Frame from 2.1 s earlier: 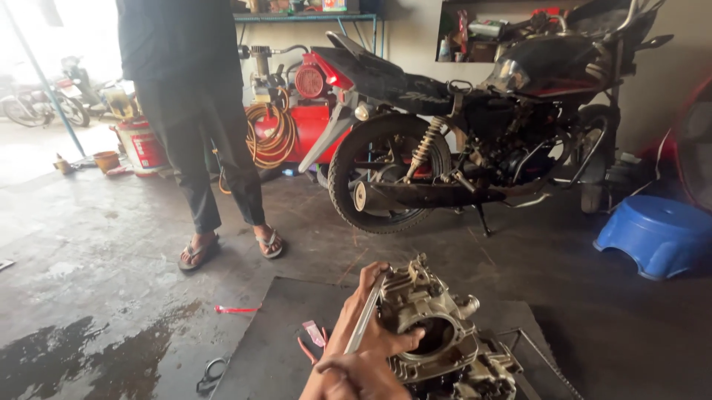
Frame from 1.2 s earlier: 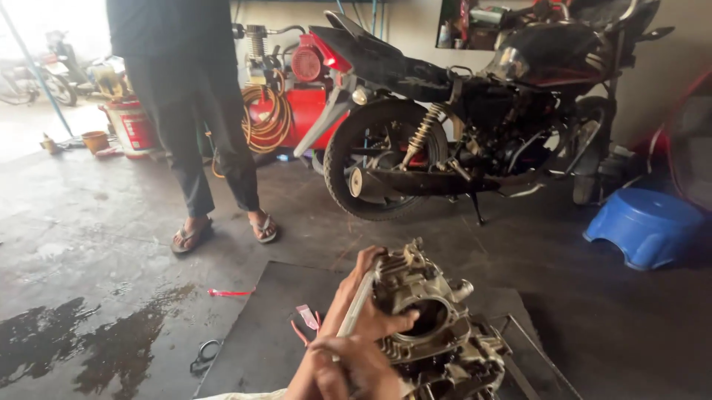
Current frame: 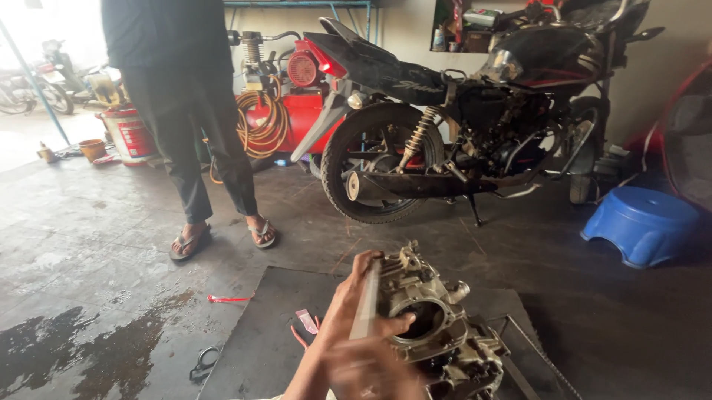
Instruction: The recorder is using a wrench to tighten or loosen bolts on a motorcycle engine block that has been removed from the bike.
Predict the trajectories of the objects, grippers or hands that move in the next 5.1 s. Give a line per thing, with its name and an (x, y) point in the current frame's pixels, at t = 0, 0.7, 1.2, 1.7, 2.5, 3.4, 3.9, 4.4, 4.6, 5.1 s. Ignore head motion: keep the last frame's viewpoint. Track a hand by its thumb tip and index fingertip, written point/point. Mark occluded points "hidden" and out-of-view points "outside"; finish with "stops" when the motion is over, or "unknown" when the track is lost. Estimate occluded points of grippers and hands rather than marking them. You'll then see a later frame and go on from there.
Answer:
silver ring wrench: (365, 306) (441, 281) (348, 316) (380, 303) (399, 305) (494, 299) (502, 258) (390, 326) (425, 319) (461, 305)
left hand: (412, 320)/(382, 253) (407, 322)/(376, 252) (413, 324)/(376, 254) (404, 324)/(364, 249) (417, 312)/(370, 242) (415, 301)/(414, 263) (415, 303)/(416, 263) (421, 308)/(420, 269) (415, 306)/(417, 265) (424, 292)/(416, 264)
right hand: (358, 348)/(352, 349) (514, 287)/(477, 290) (319, 344)/(328, 347) (361, 335)/(363, 332) (415, 342)/(401, 343) (581, 323)/(545, 319) (572, 248)/(543, 242) (337, 373)/(354, 367) (383, 353)/(398, 365) (498, 317)/(468, 326)

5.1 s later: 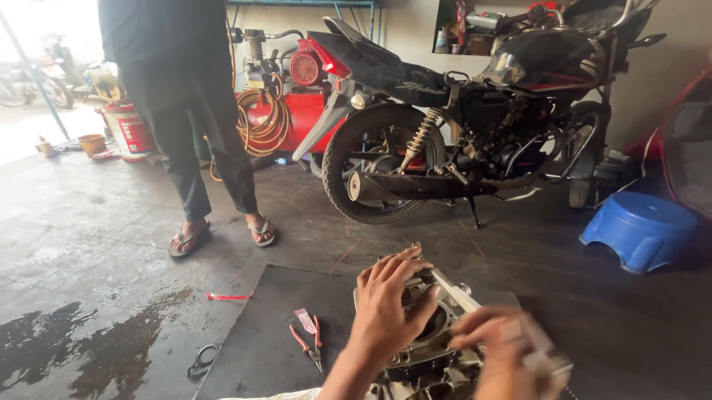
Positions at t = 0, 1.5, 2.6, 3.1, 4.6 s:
silver ring wrench: (473, 308) (453, 311) (399, 326) (395, 319) (459, 318)
left hand: (433, 294)/(425, 265) (425, 295)/(421, 273) (420, 284)/(416, 266) (421, 283)/(415, 266) (427, 289)/(420, 267)
right hand: (511, 322)/(480, 329) (460, 325)/(443, 318) (340, 382)/(360, 377) (450, 329)/(436, 340) (477, 346)/(453, 336)

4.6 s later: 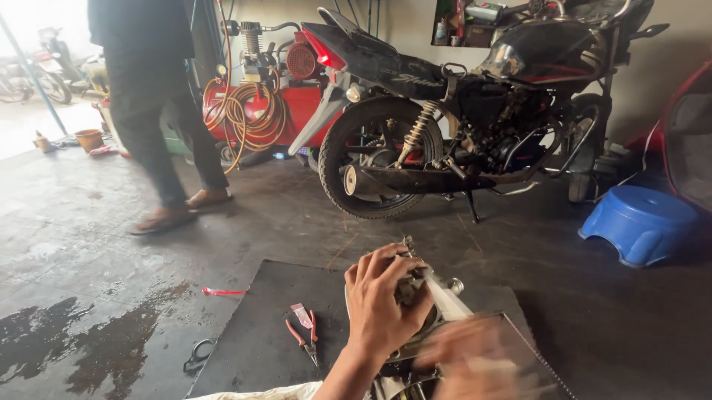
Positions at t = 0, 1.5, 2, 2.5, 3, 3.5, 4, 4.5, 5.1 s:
silver ring wrench: (458, 314) (410, 328) (450, 327) (421, 324) (463, 317) (480, 300) (456, 250) (423, 228) (481, 261)
left hand: (426, 285)/(419, 264) (423, 277)/(414, 263) (437, 295)/(415, 265) (433, 309)/(398, 255) (386, 277)/(370, 276) (388, 275)/(375, 267) (391, 282)/(377, 270) (391, 287)/(382, 275) (388, 288)/(382, 278)
right hand: (476, 342)/(453, 333) (406, 393)/(390, 355) (467, 357)/(453, 353) (385, 369)/(395, 388) (509, 329)/(499, 372) (528, 312)/(524, 347) (439, 237)/(456, 245) (397, 235)/(419, 238) (403, 235)/(418, 230)

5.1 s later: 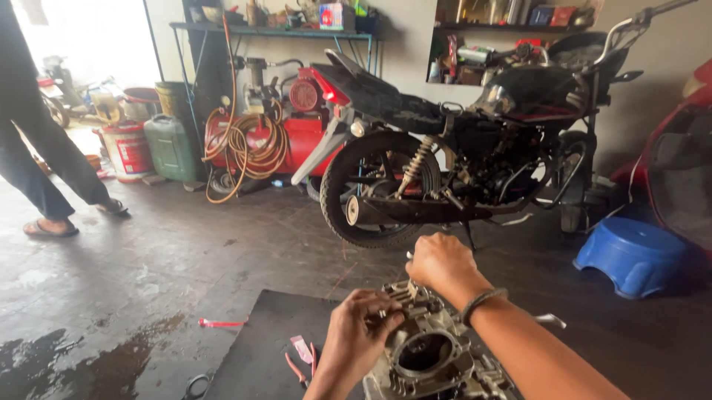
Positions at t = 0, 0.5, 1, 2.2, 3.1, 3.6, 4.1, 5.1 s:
silver ring wrench: (489, 291) (503, 312) (539, 336) (494, 289) (499, 280) (485, 289) (472, 296) (450, 308)
left hand: (401, 317)/(394, 308) (403, 316)/(392, 306) (402, 312)/(391, 303) (464, 342)/(414, 259) (463, 336)/(421, 263) (460, 335)/(420, 262) (461, 336)/(411, 259) (453, 341)/(415, 264)
right hand: (412, 265)/(426, 260) (465, 233)/(479, 264) (572, 272)/(541, 298) (535, 268)/(513, 276) (583, 283)/(530, 282) (551, 293)/(504, 295) unknown

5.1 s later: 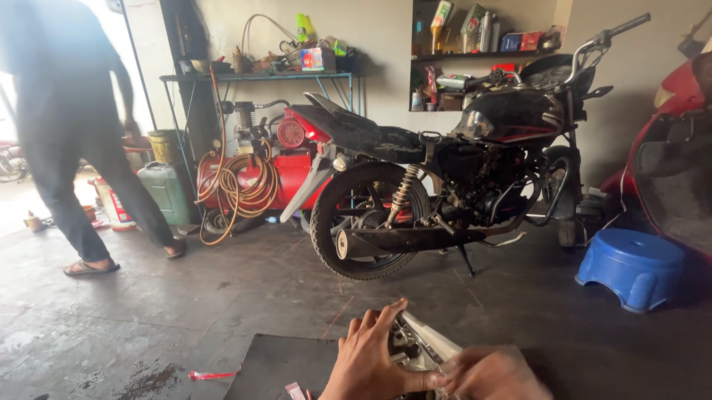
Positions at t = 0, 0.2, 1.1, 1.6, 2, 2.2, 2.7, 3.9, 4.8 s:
silver ring wrench: (437, 342) (418, 351) (468, 319) (454, 337) (439, 346) (431, 348) (436, 344) (461, 336) (443, 343)
right hand: (448, 379)/(453, 379) (425, 392)/(429, 399) (551, 315)/(514, 320) (510, 346)/(484, 353) (493, 353)/(476, 378) (466, 363)/(451, 384) (479, 356)/(456, 372) (521, 347)/(485, 345) (515, 354)/(477, 374)

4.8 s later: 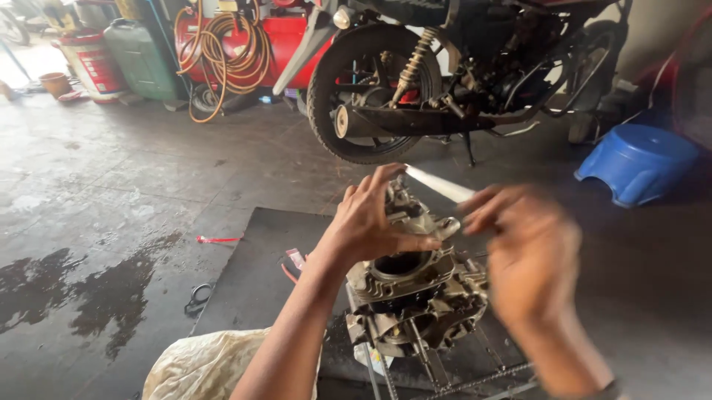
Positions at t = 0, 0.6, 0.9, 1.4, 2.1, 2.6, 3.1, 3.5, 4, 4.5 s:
silver ring wrench: (458, 193) (485, 180) (413, 211) (482, 177) (483, 172) (486, 176) (475, 186) (429, 200) (432, 205) (425, 212)
right hand: (541, 202)/(490, 225) (600, 165)/(538, 167) (443, 236)/(432, 260) (590, 168)/(534, 166) (583, 162)/(530, 177) (579, 168)/(534, 181) (564, 182)/(514, 201) (459, 242)/(444, 256) (510, 225)/(465, 252) (464, 236)/(445, 258)

